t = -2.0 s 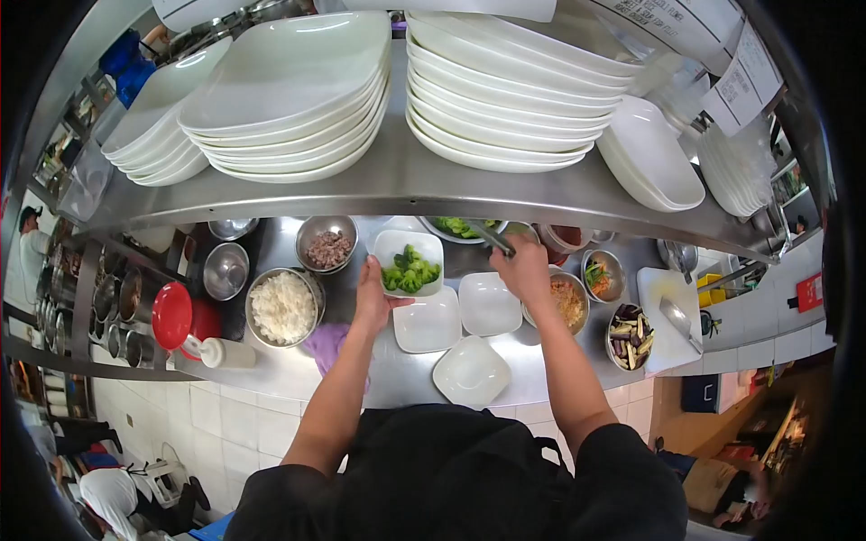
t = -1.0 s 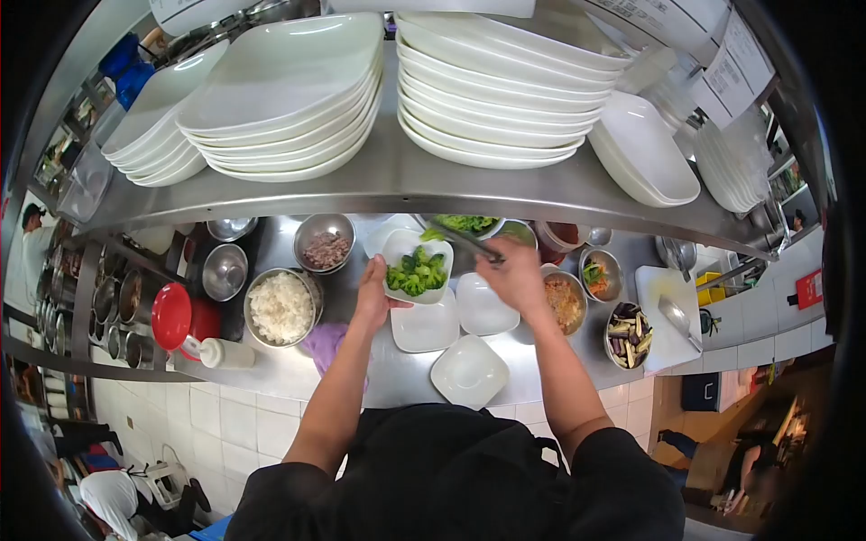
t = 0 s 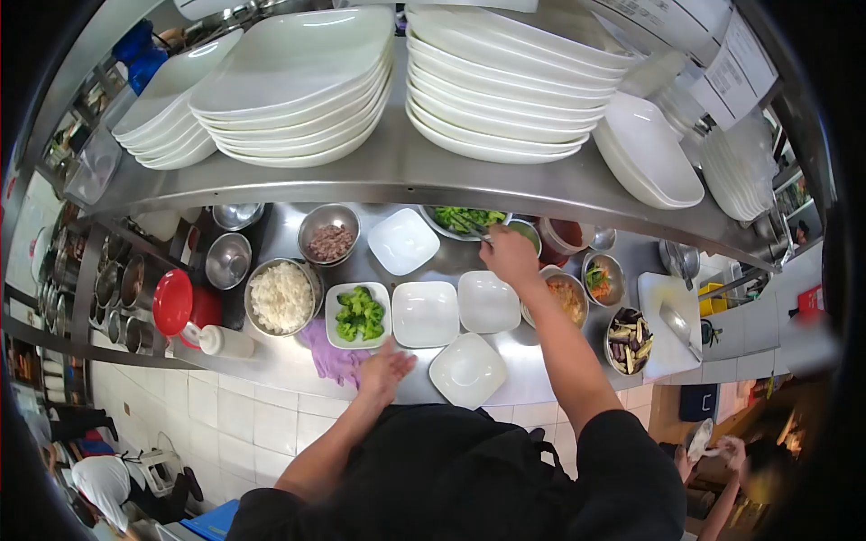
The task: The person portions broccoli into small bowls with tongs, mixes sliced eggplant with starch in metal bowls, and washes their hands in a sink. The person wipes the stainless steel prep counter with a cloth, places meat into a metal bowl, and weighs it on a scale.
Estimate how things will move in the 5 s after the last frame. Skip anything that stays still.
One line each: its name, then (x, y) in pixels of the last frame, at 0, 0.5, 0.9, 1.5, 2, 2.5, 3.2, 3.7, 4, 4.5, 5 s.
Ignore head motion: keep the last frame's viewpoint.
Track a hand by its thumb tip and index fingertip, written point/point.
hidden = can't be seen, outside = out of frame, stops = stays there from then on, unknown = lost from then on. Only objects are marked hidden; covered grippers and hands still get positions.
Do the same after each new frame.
metal tongs: (475, 230) (479, 235) (481, 235) (463, 228) (483, 229) (462, 246) (469, 235) (467, 269) (486, 229) (489, 239) (460, 257)
small white square bowl: (425, 314) (437, 295) (434, 276) (432, 266) (425, 262) (426, 262) (423, 261) (416, 260) (422, 262) (426, 259) (429, 263)
left hand: (371, 334)/(386, 338) (420, 323)/(418, 312) (413, 295)/(417, 291) (407, 284)/(413, 278) (401, 282)/(408, 276) (401, 279)/(409, 273) (400, 279)/(408, 272) (393, 280)/(401, 274) (396, 280)/(404, 276) (400, 277)/(409, 271) (405, 281)/(413, 275)
right hand: (485, 242)/(493, 237) (485, 241)/(495, 238) (489, 243)/(499, 234) (472, 233)/(483, 226) (485, 236)/(494, 226) (479, 263)/(488, 253) (482, 251)/(494, 240) (490, 282)/(499, 274) (494, 227)/(504, 216) (505, 256)/(518, 250) (472, 271)/(487, 266)

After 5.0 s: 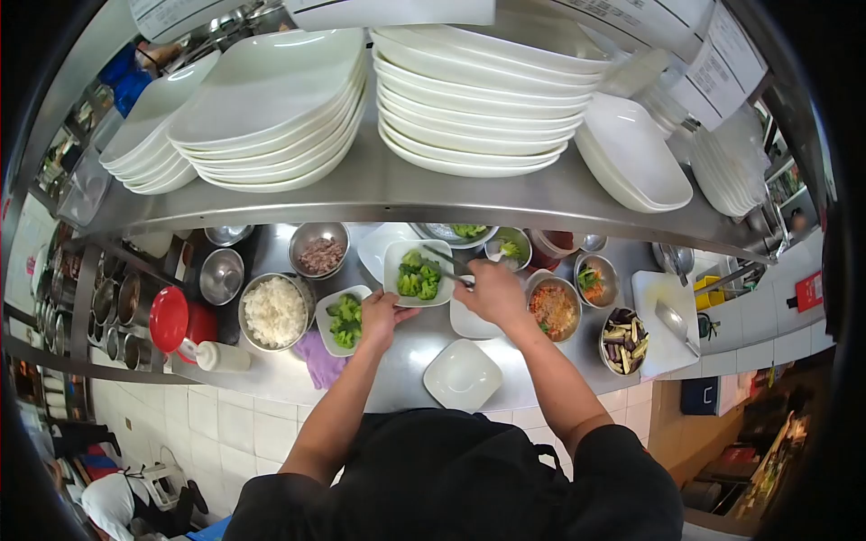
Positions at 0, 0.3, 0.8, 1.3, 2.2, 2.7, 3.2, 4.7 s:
metal tongs: (448, 266) (447, 279) (442, 274) (479, 233) (480, 258) (445, 240) hidden (442, 243)
small white square bowl: (418, 273) (417, 272) (418, 280) (415, 282) (411, 323) (417, 328) stops
small white square bowl: (380, 248) (380, 248) (380, 248) (380, 248) (380, 248) (380, 248) (401, 252) (370, 256)
left hand: (395, 292)/(403, 286) (393, 292)/(402, 285) (392, 298)/(400, 291) (389, 299)/(398, 293) (387, 337)/(394, 333) (381, 286)/(377, 287) (375, 251)/(369, 243) (364, 274)/(363, 265)
right hand: (460, 280)/(475, 274) (465, 299)/(476, 295) (454, 294)/(466, 286) (484, 237)/(498, 235) (485, 272)/(498, 270) (453, 255)/(467, 251) (451, 208)/(461, 197) (449, 253)/(458, 236)

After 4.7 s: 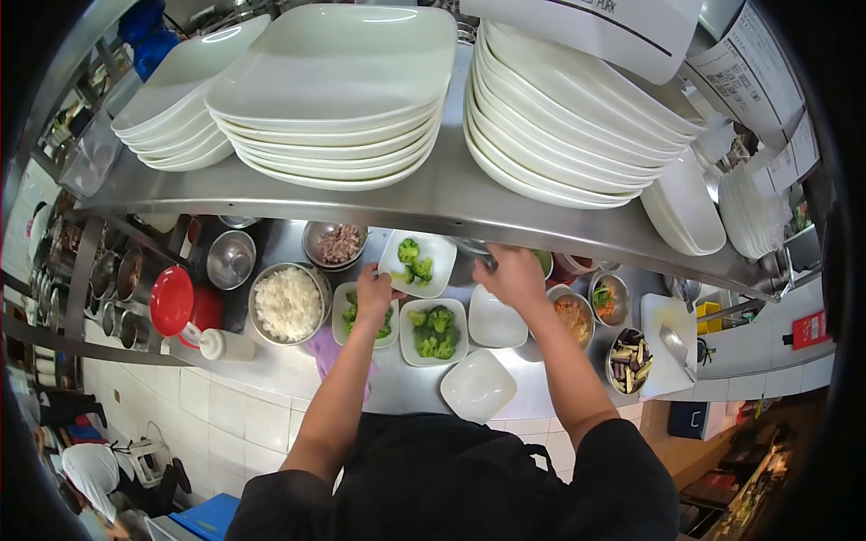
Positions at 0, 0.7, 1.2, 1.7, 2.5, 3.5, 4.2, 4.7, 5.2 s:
metal tongs: (474, 250) (489, 247) (498, 251) (507, 255) (479, 268) (475, 277) (504, 249) (534, 298) (530, 274)
small white square bowl: (417, 264) (422, 265) (420, 263) (415, 260) (433, 273) (427, 266) (426, 258) stops
left hand: (385, 271)/(384, 261) (388, 275)/(387, 265) (391, 267)/(393, 258) (390, 266)/(391, 254) (394, 280)/(393, 270) (389, 273)/(388, 263) (390, 253)/(393, 248) (472, 292)/(469, 281) (477, 290)/(475, 284)
right hand: (480, 261)/(490, 245) (495, 249)/(504, 235) (511, 222)/(521, 215) (498, 261)/(515, 260) (489, 285)/(504, 280) (487, 296)/(502, 290) (503, 260)/(516, 255) (540, 305)/(551, 303) (504, 215)/(518, 207)

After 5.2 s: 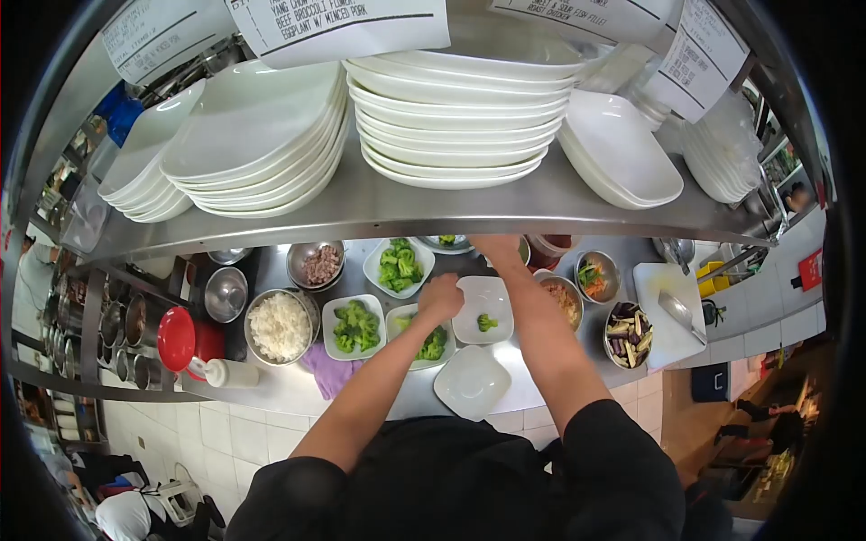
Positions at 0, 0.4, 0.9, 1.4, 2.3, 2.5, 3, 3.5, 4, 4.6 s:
metal tongs: (498, 263) (492, 245) (474, 259) hidden hidden (466, 288) (477, 268) (476, 271) (485, 305) (496, 237)
small white square bowl: (482, 310) (440, 282) (430, 288) (428, 288) (424, 287) (425, 287) (425, 291) (423, 288) (445, 294) (472, 295)
left hand: (456, 288)/(454, 283) (402, 272)/(401, 274) (394, 280)/(397, 282) (393, 281)/(397, 281) (388, 284)/(392, 281) (391, 284)/(396, 280) (390, 288)/(395, 282) (388, 285)/(393, 281) (412, 286)/(418, 283) (450, 279)/(433, 283)
right hand: (466, 211)/(480, 200) (488, 253)/(494, 242) (491, 266)/(501, 251) (482, 232)/(491, 226) (478, 235)/(489, 226) (481, 301)/(494, 292) (488, 277)/(501, 275) (491, 280)/(503, 276) (503, 316)/(517, 309) (499, 244)/(507, 231)

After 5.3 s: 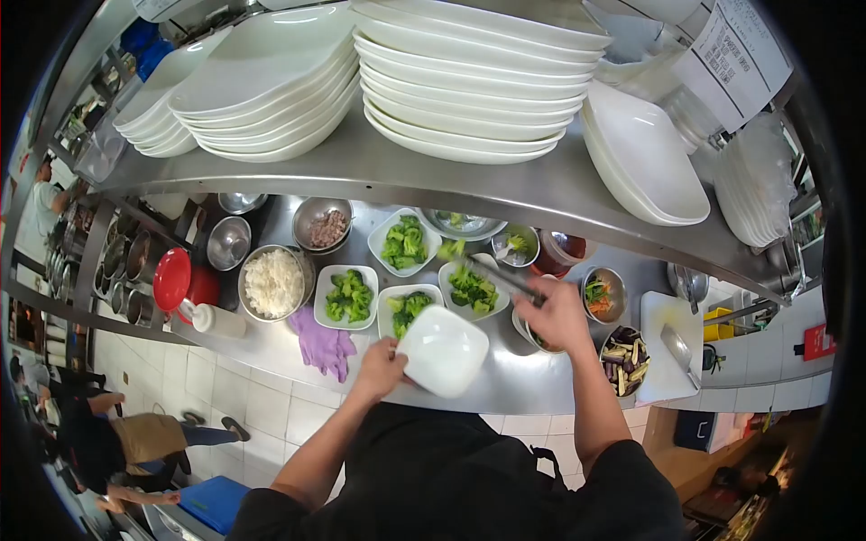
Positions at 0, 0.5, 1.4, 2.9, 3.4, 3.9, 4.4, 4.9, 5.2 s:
metal tongs: (503, 277) (475, 224) hidden hidden (461, 225) (460, 236) (459, 223) (477, 221) (476, 228)
small white square bowl: (441, 350) (422, 278) (407, 257) (406, 257) (410, 263) (413, 264) (411, 266) (402, 268) (402, 272)
left hand: (405, 357)/(406, 351) (391, 288)/(390, 280) (376, 267)/(379, 260) (377, 272)/(382, 268) (380, 271)/(382, 266) (384, 273)/(387, 269) (381, 276)/(383, 271) (374, 280)/(377, 273) (368, 290)/(372, 283)
right hand: (520, 295)/(526, 290) (480, 233)/(493, 230) (474, 213)/(485, 204) (453, 217)/(468, 202) (464, 232)/(481, 223) (470, 251)/(485, 250) (466, 231)/(482, 227) (478, 226)/(496, 223) (480, 231)/(493, 230)

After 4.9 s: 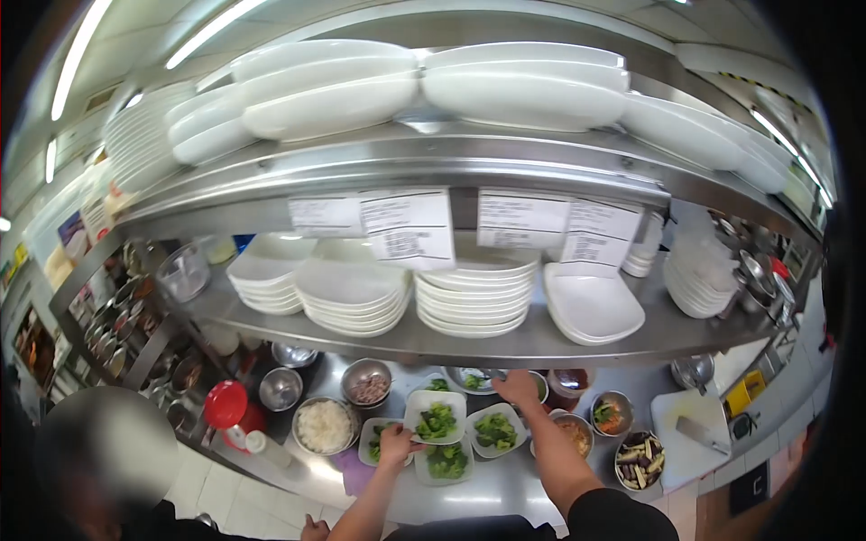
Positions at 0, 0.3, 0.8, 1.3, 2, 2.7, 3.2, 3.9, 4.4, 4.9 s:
metal tongs: (492, 376) (492, 381) (488, 380) (479, 420) (505, 454) (456, 474) (465, 440) (507, 484) (478, 419) (457, 412)
small white square bowl: (434, 417) (434, 419) (433, 424) (457, 430) (500, 485) stops
left hand: (412, 427)/(414, 422) (406, 434)/(410, 430) (408, 435)/(409, 432) (426, 435)/(428, 430) (445, 491)/(441, 492) (424, 477)/(421, 470) (423, 477)/(420, 472) (443, 488)/(446, 495) (455, 493)/(457, 495) (426, 487)/(429, 489)
right hand: (493, 380)/(508, 375) (496, 383)/(507, 381) (491, 387)/(502, 385) (494, 429)/(503, 425) (519, 464)/(525, 457) (470, 481)/(478, 474) (484, 447)/(491, 443) (527, 488)/(536, 480) (491, 425)/(502, 417) (469, 413)/(482, 420)

